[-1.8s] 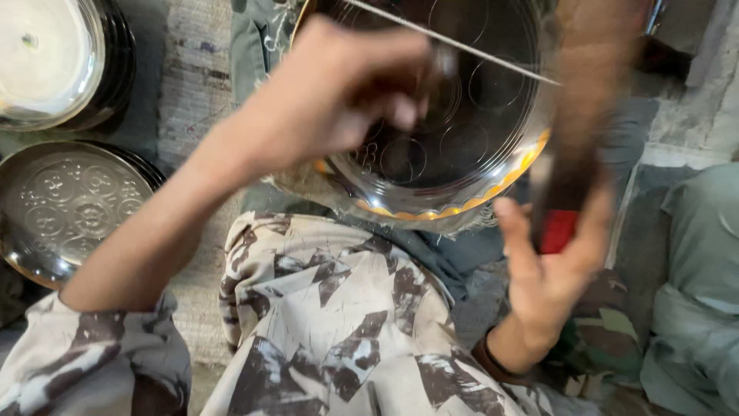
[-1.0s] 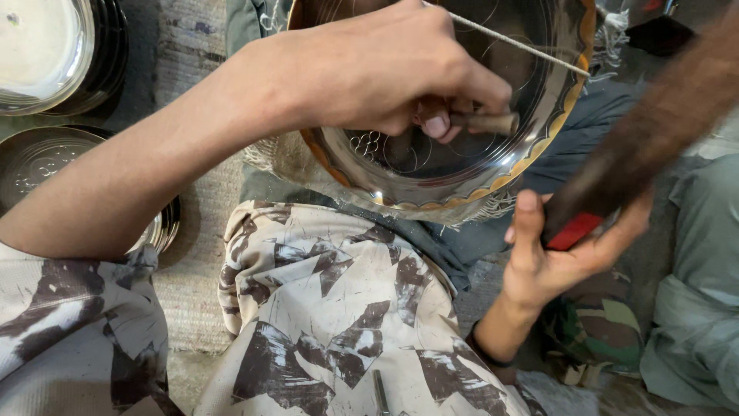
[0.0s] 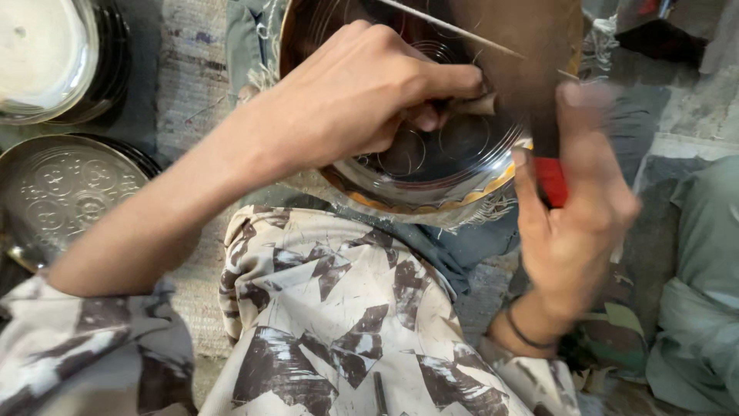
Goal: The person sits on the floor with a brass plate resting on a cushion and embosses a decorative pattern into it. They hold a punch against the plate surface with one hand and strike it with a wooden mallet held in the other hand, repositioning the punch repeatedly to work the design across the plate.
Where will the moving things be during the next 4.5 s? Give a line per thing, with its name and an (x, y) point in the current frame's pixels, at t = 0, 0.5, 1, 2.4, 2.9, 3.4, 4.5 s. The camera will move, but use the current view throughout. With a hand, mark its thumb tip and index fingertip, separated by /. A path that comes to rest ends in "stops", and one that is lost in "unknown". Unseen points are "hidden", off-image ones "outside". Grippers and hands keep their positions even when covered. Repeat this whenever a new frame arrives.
metal punch: (464, 105) (417, 66) (405, 61) (377, 55) (385, 54) (414, 62) (458, 110)
wooden mallet with red tape: (533, 75) (487, 43) (510, 20) (601, 20) (511, 11) (491, 42) (628, 99)
left hand: (417, 116)/(469, 93) (377, 103)/(416, 53) (377, 99)/(393, 55) (385, 87)/(366, 58) (387, 88)/(384, 44) (389, 98)/(408, 67) (408, 126)/(449, 100)
right hand: (529, 164)/(634, 121) (537, 105)/(557, 4) (514, 87)/outside (544, 96)/outside (523, 59)/outside (558, 107)/(580, 24) (528, 142)/(618, 95)

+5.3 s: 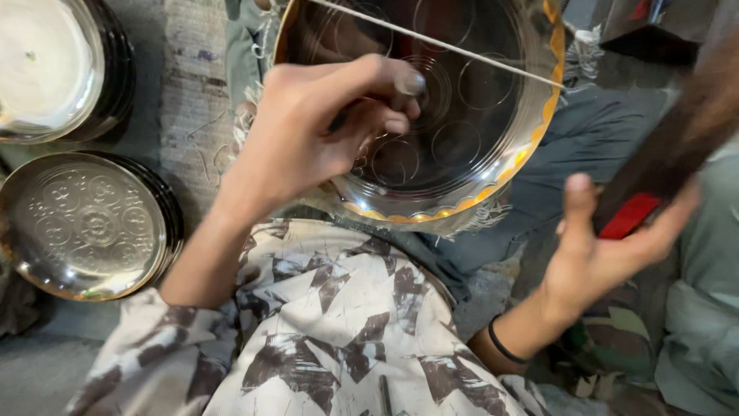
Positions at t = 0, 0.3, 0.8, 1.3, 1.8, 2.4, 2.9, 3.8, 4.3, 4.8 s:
metal punch: (408, 92) (363, 65) (342, 66) (352, 84) (367, 77) (367, 67) (454, 142) (461, 182) (451, 163) (412, 115)
wooden mallet with red tape: (676, 139) (634, 112) (585, 89) (577, 99) (564, 91) (619, 109) (678, 140) (651, 221) (516, 170) (496, 63)
left hand: (401, 115)/(413, 82) (364, 70)/(362, 61) (353, 71)/(353, 56) (367, 87)/(364, 67) (372, 81)/(371, 65) (386, 100)/(379, 75) (418, 161)/(457, 138) (430, 180)/(482, 173) (389, 170)/(470, 144) (380, 154)/(405, 113)
right hand: (573, 182)/(671, 166) (560, 139)/(608, 131) (532, 135)/(574, 124) (530, 143)/(570, 129) (522, 129)/(563, 117) (534, 161)/(601, 148) (556, 188)/(614, 168) (545, 199)/(614, 187) (536, 192)/(595, 158) (566, 132)/(554, 48)

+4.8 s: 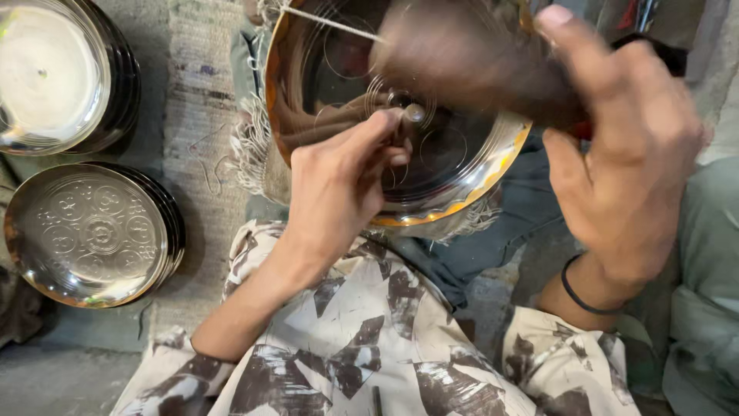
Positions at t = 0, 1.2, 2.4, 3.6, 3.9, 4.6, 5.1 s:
metal punch: (405, 122) (424, 128) (458, 201) (441, 165) (441, 154) (380, 134) (370, 135)
wooden mallet with red tape: (485, 72) (526, 103) (514, 219) (644, 188) (558, 155) (411, 92) (334, 79)
left hand: (376, 161)/(399, 121) (379, 164)/(418, 119) (413, 188)/(446, 190) (412, 169)/(442, 151) (391, 166)/(444, 137) (373, 152)/(384, 123) (368, 153)/(364, 132)
right hand: (556, 136)/(539, 56) (565, 144)/(579, 75) (521, 224)/(588, 234) (553, 210)/(661, 206) (534, 182)/(599, 142) (514, 97)/(448, 56) (448, 65)/(346, 8)

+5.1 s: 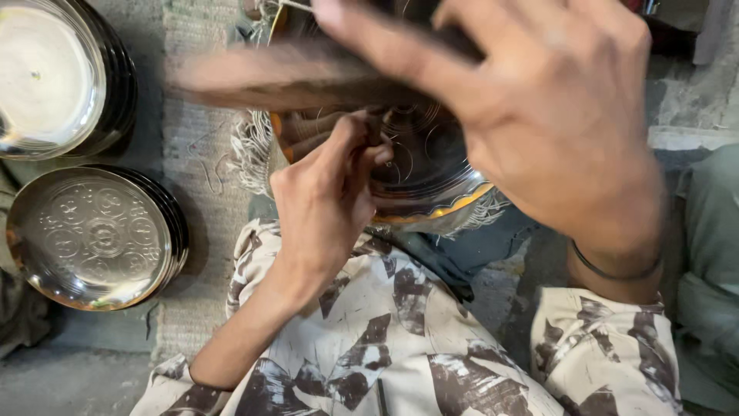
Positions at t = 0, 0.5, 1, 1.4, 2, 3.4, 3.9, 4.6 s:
metal punch: (372, 129) (360, 141) (430, 124) (439, 119) (445, 139) (392, 113) (400, 126) (434, 126)
wooden mallet with red tape: (335, 75) (314, 75) (650, 102) (698, 139) (506, 126) (676, 58) (433, 68) (519, 102)
left hand: (370, 148)/(366, 127) (380, 157)/(360, 138) (420, 149)/(423, 113) (396, 148)/(424, 115) (415, 163)/(441, 133) (394, 136)/(387, 97) (392, 138)/(397, 115) (396, 159)/(428, 118)
right hand: (452, 57)/(346, 1) (501, 95)/(394, 56) (550, 178)/(663, 110) (587, 157)/(734, 95) (549, 181)/(579, 133) (608, 80)/(647, 39) (563, 108)/(530, 47) (571, 160)/(585, 90)

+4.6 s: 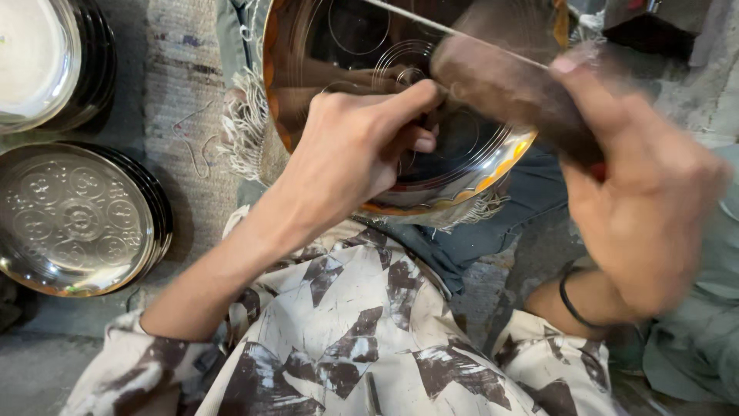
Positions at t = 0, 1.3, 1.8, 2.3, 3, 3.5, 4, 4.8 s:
metal punch: (433, 116) (463, 180) (471, 173) (466, 168) (425, 99) (415, 95) (394, 108) (370, 115)
wooden mallet with red tape: (520, 95) (515, 211) (604, 221) (617, 227) (521, 72) (557, 39) (614, 163) (559, 28)
left hand: (392, 148)/(428, 108) (419, 168)/(463, 167) (437, 166)/(480, 162) (429, 154)/(487, 151) (383, 135)/(416, 92) (396, 122)/(406, 96) (394, 131)/(394, 84) (381, 135)/(364, 100)
right hand: (568, 157)/(588, 86) (496, 215)/(548, 197) (534, 219)/(606, 220) (519, 210)/(571, 183) (556, 155)/(542, 59) (508, 86)/(498, 4) (544, 156)/(598, 147) (573, 74)/(618, 9)

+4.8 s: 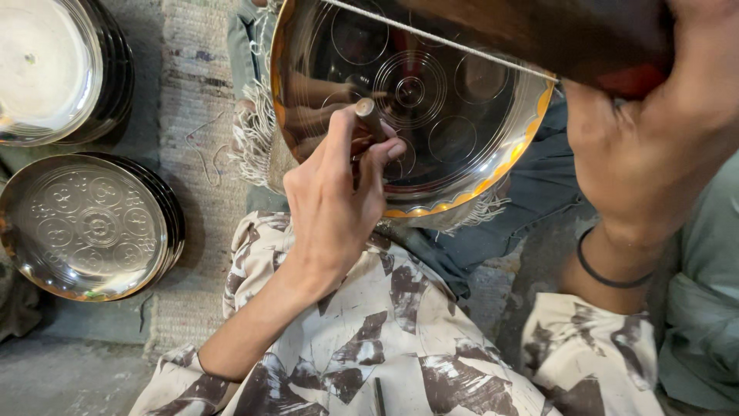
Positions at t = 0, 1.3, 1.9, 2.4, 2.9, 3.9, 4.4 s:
metal punch: (373, 122) (403, 132) (442, 158) (456, 197) (447, 157) (420, 120) (380, 139)
wooden mallet with red tape: (554, 35) (459, 95) (509, 151) (542, 218) (574, 206) (536, 68) (390, 74)
left hand: (385, 141)/(367, 108) (393, 147)/(404, 124) (412, 170)/(456, 141) (416, 190)/(488, 186) (421, 182)/(465, 149) (379, 159)/(407, 114) (387, 148)/(378, 133)
right hand: (571, 78)/(610, 15) (554, 144)/(531, 67) (524, 205)/(554, 144) (511, 221)/(561, 215) (519, 213)/(561, 211) (546, 126)/(538, 49) (529, 93)/(466, 22)

